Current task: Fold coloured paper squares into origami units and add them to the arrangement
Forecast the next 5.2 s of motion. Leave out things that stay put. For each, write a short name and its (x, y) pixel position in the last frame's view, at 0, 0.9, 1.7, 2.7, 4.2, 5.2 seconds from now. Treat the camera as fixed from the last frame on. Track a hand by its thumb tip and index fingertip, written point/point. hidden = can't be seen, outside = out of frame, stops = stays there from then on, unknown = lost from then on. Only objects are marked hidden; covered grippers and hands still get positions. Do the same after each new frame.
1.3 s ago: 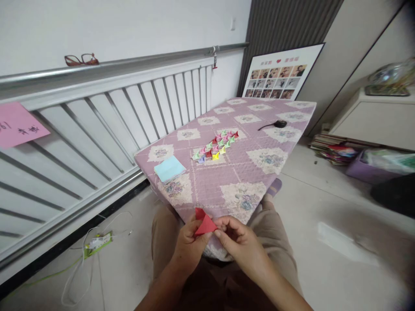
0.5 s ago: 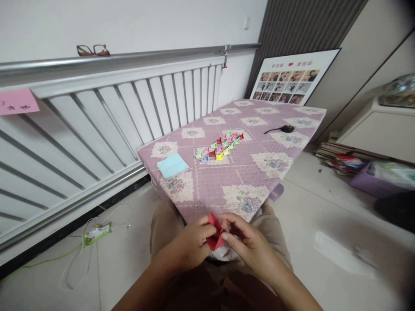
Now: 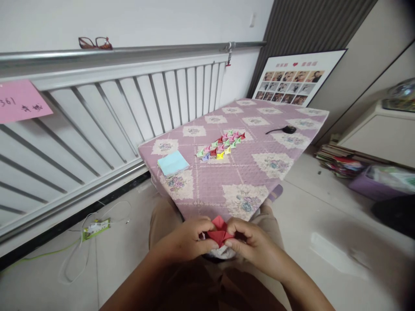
red origami paper: (219, 232) (219, 224) (219, 224) (219, 209) stops
left hand: (215, 244)/(217, 243) (221, 234)/(225, 224) (217, 227)/(220, 224) (215, 209)/(215, 206) (211, 218)/(219, 209) (214, 216)/(220, 210)
right hand: (224, 238)/(233, 244) (222, 220)/(222, 213) (223, 211)/(224, 221) (226, 209)/(223, 207) (224, 212)/(223, 215) (227, 219)/(220, 212)

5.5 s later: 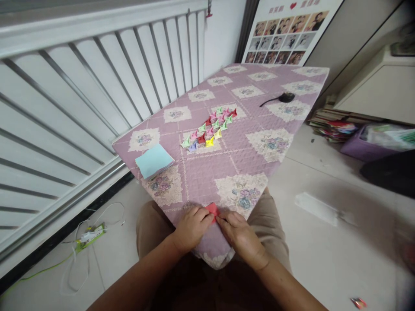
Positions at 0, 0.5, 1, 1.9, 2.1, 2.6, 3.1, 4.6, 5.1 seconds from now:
red origami paper: (212, 212) (212, 212) (212, 212) (211, 213) (211, 212) (211, 212) (211, 213) (210, 216) (210, 224)
left hand: (209, 221)/(213, 216) (206, 221)/(211, 217) (207, 218)/(211, 216) (207, 223)/(209, 220) (206, 227)/(212, 221) (207, 229)/(212, 222) (205, 215)/(206, 211) (205, 216)/(206, 216) (205, 227)/(205, 229)
right hand: (221, 225)/(213, 218) (222, 224)/(210, 216) (221, 223)/(211, 217) (221, 226)/(211, 218) (223, 229)/(212, 219) (216, 222)/(216, 220) (215, 215)/(220, 205) (214, 215)/(213, 218) (215, 229)/(215, 230)

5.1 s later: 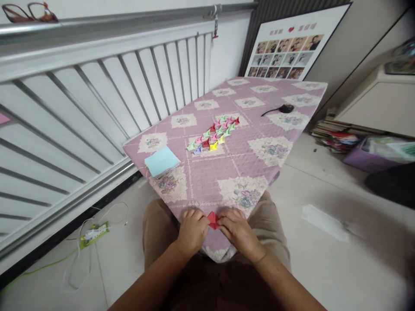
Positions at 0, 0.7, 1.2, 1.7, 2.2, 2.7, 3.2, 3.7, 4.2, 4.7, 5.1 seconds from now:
red origami paper: (213, 219) (213, 217) (213, 217) (216, 218) (213, 217) (211, 216) (211, 217) (212, 213) (217, 208) (217, 218) (213, 224)
left hand: (208, 223)/(208, 224) (207, 218)/(203, 221) (206, 218)/(210, 217) (208, 226)/(215, 219) (201, 229)/(210, 221) (202, 223)/(208, 221) (205, 219)/(209, 217) (206, 213)/(210, 213) (209, 212)/(213, 200) (211, 223)/(216, 223) (210, 229)/(209, 231)
right hand: (218, 224)/(218, 225) (218, 215)/(223, 222) (217, 215)/(224, 222) (220, 223)/(216, 213) (221, 236)/(215, 222) (218, 222)/(213, 217) (216, 219)/(212, 217) (214, 215)/(212, 217) (218, 207)/(215, 207) (220, 213)/(217, 209) (222, 230)/(217, 233)

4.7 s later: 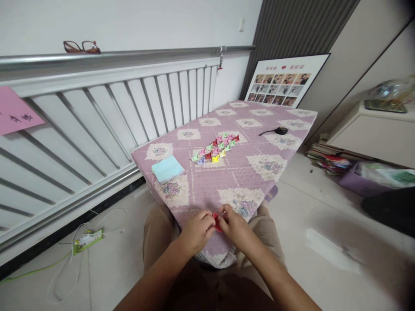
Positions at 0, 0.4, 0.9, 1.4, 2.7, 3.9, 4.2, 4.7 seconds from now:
red origami paper: (217, 222) (214, 225) (214, 220) (214, 223) (211, 229) stops
left hand: (212, 226)/(216, 227) (210, 230)/(210, 231) (214, 225)/(214, 226) (215, 228)/(215, 232) (206, 226)/(208, 228) (205, 238)/(211, 229) (205, 239)/(211, 231) (208, 229)/(207, 225)
right hand: (220, 218)/(218, 214) (222, 231)/(217, 233) (218, 222)/(221, 226) (217, 217)/(218, 224) (217, 227)/(213, 227) (220, 240)/(211, 231) (216, 234)/(213, 233) (214, 230)/(215, 228)

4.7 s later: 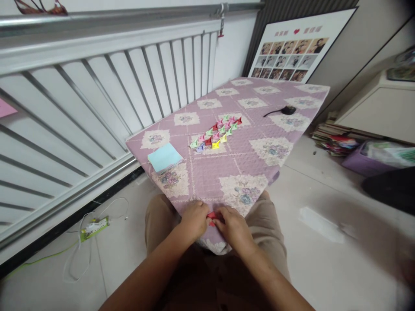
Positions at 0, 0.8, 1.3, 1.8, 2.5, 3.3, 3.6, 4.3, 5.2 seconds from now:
red origami paper: (211, 218) (214, 218) (212, 222) (212, 220) (212, 219) (218, 216) (216, 218) (212, 214) (215, 203)
left hand: (209, 219)/(208, 215) (210, 217)/(210, 219) (210, 227)/(209, 227) (207, 222)/(206, 226) (210, 220)/(204, 222) (210, 217)/(208, 221) (208, 211)/(209, 205) (207, 212)/(210, 212) (205, 205)/(205, 205)
right hand: (216, 220)/(217, 217) (216, 217)/(215, 219) (216, 225)/(216, 226) (216, 218)/(220, 223) (216, 219)/(222, 222) (218, 228)/(221, 227) (219, 224)/(221, 226) (217, 214)/(216, 218) (228, 201)/(228, 204)

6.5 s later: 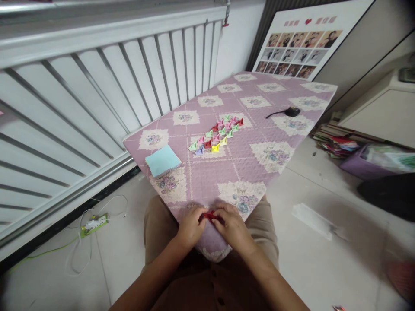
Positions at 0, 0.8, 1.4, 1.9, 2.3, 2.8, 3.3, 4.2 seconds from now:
left hand: (203, 219)/(209, 211) (205, 218)/(212, 213) (210, 217)/(213, 216) (208, 215)/(212, 216) (209, 215)/(211, 214) (208, 211)/(210, 212) (206, 214)/(210, 210) (201, 209)/(206, 194)
right hand: (215, 218)/(212, 217) (222, 212)/(218, 212) (217, 214)/(213, 217) (223, 213)/(218, 210) (223, 209)/(220, 207) (221, 213)/(218, 210) (219, 216)/(216, 210) (216, 221)/(216, 212)

